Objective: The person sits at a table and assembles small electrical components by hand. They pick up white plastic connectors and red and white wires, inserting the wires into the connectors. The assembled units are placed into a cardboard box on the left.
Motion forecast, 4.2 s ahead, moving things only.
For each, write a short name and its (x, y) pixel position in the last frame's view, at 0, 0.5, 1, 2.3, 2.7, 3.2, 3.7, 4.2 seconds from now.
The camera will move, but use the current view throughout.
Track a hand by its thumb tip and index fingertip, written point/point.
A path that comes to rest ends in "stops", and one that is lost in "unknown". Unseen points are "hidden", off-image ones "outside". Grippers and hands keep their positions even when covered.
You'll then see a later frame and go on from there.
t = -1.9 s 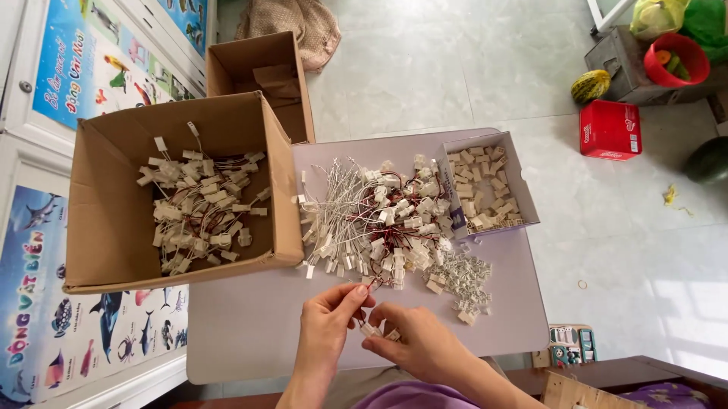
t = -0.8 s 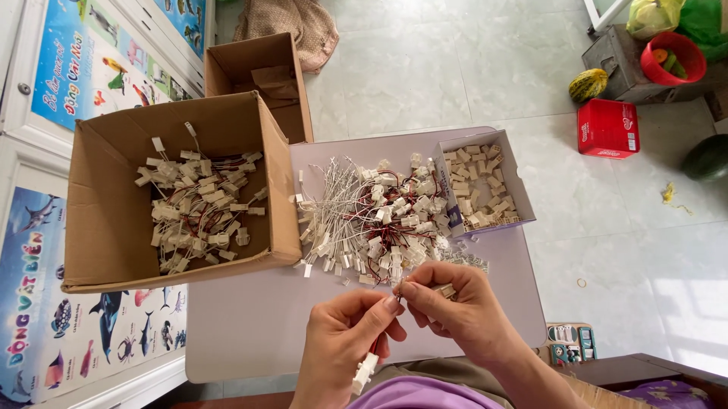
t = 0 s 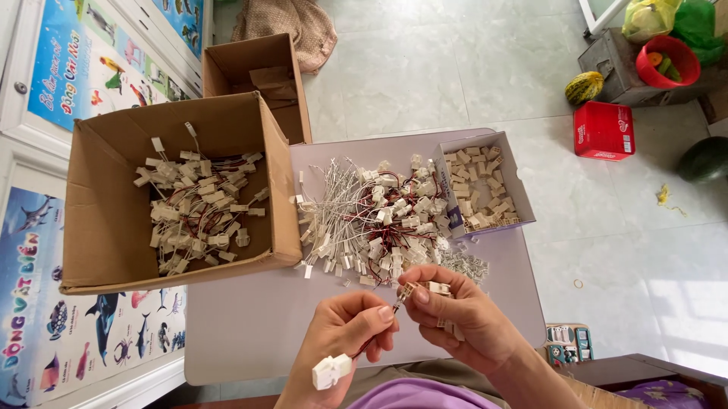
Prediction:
red and black wire with white plug: (350, 359) (346, 362) (339, 348) (376, 312) (375, 314) (380, 313) (379, 325) (379, 335)
white plastic connector housing: (406, 292) (418, 296) (406, 297) (405, 303) (403, 294) (405, 293) (406, 293) (401, 308)
left hand: (385, 308)/(390, 320) (390, 318)/(387, 330) (387, 306)/(388, 322) (393, 297)/(393, 286) (396, 304)/(394, 287) (398, 304)/(395, 287) (403, 305)/(401, 290) (337, 245)/(331, 247)
right hand: (422, 290)/(406, 280) (430, 294)/(412, 288) (410, 299)/(394, 298) (407, 285)/(398, 300) (418, 280)/(416, 284) (419, 278)/(422, 285) (417, 280)/(420, 287) (401, 288)/(394, 306)

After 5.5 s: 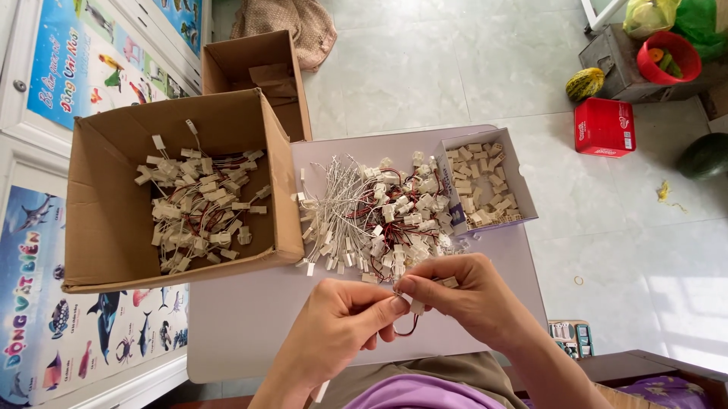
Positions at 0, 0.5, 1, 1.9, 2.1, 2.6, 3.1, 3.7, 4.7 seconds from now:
red and black wire with white plug: (409, 327) (404, 317) (397, 317) (398, 319) (396, 317) (392, 314) (398, 310) hidden hidden
handful of white plastic connectors: (447, 284) (459, 299) (458, 292) (452, 294) (447, 297) (449, 292) (451, 292) (440, 308) (448, 304)
white plastic connector housing: (417, 304) (424, 296) (415, 300) (411, 305) (407, 303) (410, 301) (412, 298) (406, 303) (414, 288)
white wire with small plug: (326, 383) (352, 367) (355, 356) (356, 291) (358, 290) (362, 287) (366, 284) (360, 287) hidden
left hand: (400, 302)/(408, 313) (403, 322)/(405, 341) (396, 315)/(402, 337) (399, 319)/(412, 336) (398, 313)/(411, 334) (391, 309)/(397, 317) (394, 306)/(397, 300) (396, 312)/(388, 308) (392, 300)/(386, 291)
right hand: (410, 280)/(402, 289) (431, 270)/(414, 286) (421, 282)/(409, 288) (416, 289)/(406, 292) (406, 293)/(401, 294) (414, 280)/(403, 289) (417, 280)/(405, 292) (414, 282)/(399, 293) (425, 286)/(404, 285)

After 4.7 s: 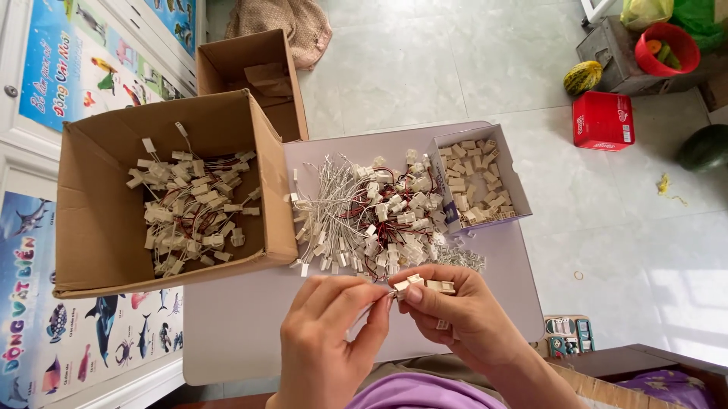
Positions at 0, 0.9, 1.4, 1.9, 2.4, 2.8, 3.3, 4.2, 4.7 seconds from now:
red and black wire with white plug: hidden hidden (438, 313) (536, 308) (502, 289) (469, 306) (422, 331) (270, 247) (173, 194)
handful of white plastic connectors: (441, 301) (446, 307) (497, 287) (597, 314) (567, 298) (524, 301) (463, 329) (459, 304) (449, 307)
white plastic connector housing: (407, 285) (413, 291) (463, 284) (568, 282) (534, 267) (492, 275) (421, 306) (417, 297) (226, 182)
white wire with small plug: hidden hidden (405, 296) (495, 299) (473, 281) (437, 302) (384, 332) (231, 284) (123, 250)
left hand: (383, 297)/(376, 289) (394, 306)/(389, 303) (442, 293)/(441, 289) (459, 330)/(467, 297) (395, 323)/(402, 311) (415, 321)/(417, 314) (418, 317)/(418, 302) (415, 308)/(411, 290) (219, 189)/(210, 176)
right hand: (418, 283)/(397, 283) (415, 291)/(398, 295) (471, 284)/(452, 284) (582, 272)/(559, 276) (548, 257)/(529, 261) (499, 269)/(488, 269) (431, 299)/(421, 308) (429, 288)/(433, 291) (426, 259)/(430, 255)

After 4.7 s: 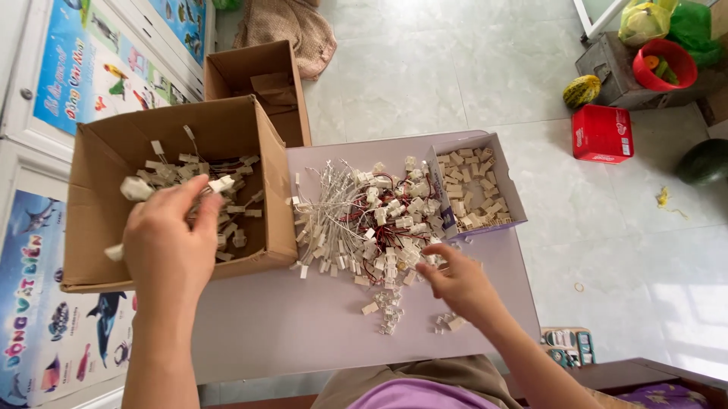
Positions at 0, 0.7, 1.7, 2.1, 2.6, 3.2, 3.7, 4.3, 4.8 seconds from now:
handful of white plastic connectors: (440, 309) (429, 314) (446, 285) (439, 314) (443, 314) (448, 324) (442, 326) (469, 316) (498, 303)
red and black wire with white plug: hidden (396, 290) (408, 293) (395, 290) (379, 321) (374, 332) (372, 331) (403, 301) (443, 292)
white plastic connector housing: hidden hidden hidden (419, 277) (415, 277) (414, 289) (405, 302) (432, 285) (474, 277)
left hand: (215, 191)/(206, 179) (385, 255)/(397, 256) (404, 299)/(403, 306) (389, 295)/(398, 312) (390, 303)/(398, 321) (389, 315)/(395, 331) (387, 313)/(389, 331) (390, 287)/(397, 300) (406, 309)/(403, 307)
right hand: (419, 263)/(423, 259) (398, 311)/(402, 325) (410, 277)/(407, 287) (427, 272)/(398, 258) (431, 272)/(396, 265) (427, 275)/(408, 281) (418, 287)/(401, 295) (442, 276)/(424, 283) (481, 266)/(467, 273)

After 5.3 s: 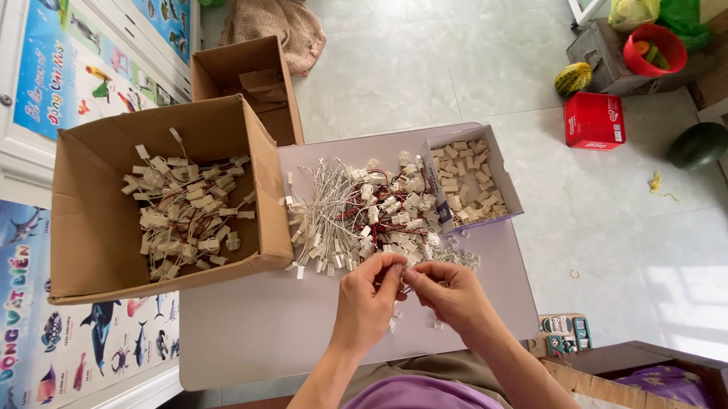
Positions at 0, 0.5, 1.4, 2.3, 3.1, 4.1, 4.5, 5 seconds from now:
handful of white plastic connectors: (476, 302) (453, 307) (450, 322) (431, 290) (447, 302) hidden hidden hidden
red and black wire with white plug: (404, 292) (393, 294) hidden hidden (380, 269) (385, 335) (405, 338) (398, 305)
white plastic connector housing: (407, 274) (424, 275) (417, 290) (382, 262) (415, 270) (408, 321) (425, 308) (414, 296)
white wire with small plug: hidden hidden hidden hidden (331, 251) (354, 332) (362, 352) (391, 288)
left hand: (400, 267)/(406, 264) (417, 282)/(422, 267) (411, 297)/(413, 279) (372, 266)/(375, 258) (334, 251)/(344, 255) (367, 270)/(382, 270) (399, 315)/(406, 329) (389, 290)/(390, 303)
right hand: (411, 274)/(404, 283) (437, 263)/(432, 271) (429, 272)/(416, 295) (391, 259)/(385, 270) (418, 257)/(405, 261) (400, 307)/(385, 300) (411, 282)/(397, 289) (408, 270)/(398, 284)

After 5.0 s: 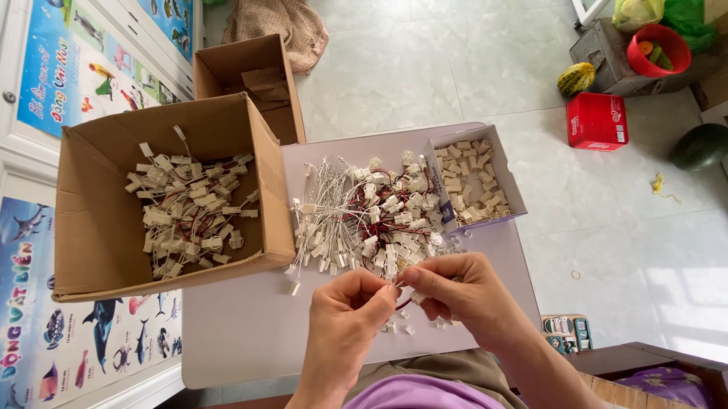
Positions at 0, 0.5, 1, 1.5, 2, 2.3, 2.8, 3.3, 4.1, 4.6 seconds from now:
handful of white plastic connectors: hidden (461, 309) (457, 312) (452, 319) (445, 322) (448, 309) (448, 312) (436, 321) (513, 307) (457, 313)
red and black wire with white plug: (403, 303) (402, 289) (394, 303) (393, 312) (390, 313) (394, 299) (399, 297) (423, 296) (454, 296) (407, 325)
white plastic connector housing: (419, 295) (429, 283) (423, 280) (420, 288) (412, 296) (406, 290) (413, 288) (408, 280) (486, 277) (426, 305)
white wire with small plug: (396, 286) (379, 316) (379, 319) (380, 326) (372, 323) (392, 302) (402, 309) (385, 297) (442, 290) (405, 320)
left hand: (394, 288)/(395, 301) (401, 311)/(388, 321) (400, 309)/(389, 316) (400, 321)/(386, 324) (392, 317)/(382, 320) (386, 308)/(384, 319) (393, 289)/(397, 302) (401, 288)/(395, 290) (405, 308)/(406, 302) (411, 269)/(411, 267)
right hand: (413, 269)/(402, 283) (433, 256)/(417, 278) (437, 259)/(411, 279) (433, 258)/(408, 289) (421, 269)/(405, 296) (415, 273)/(402, 291) (422, 266)/(409, 292) (421, 263)/(406, 292) (491, 253)/(480, 272) (421, 281)/(409, 286)

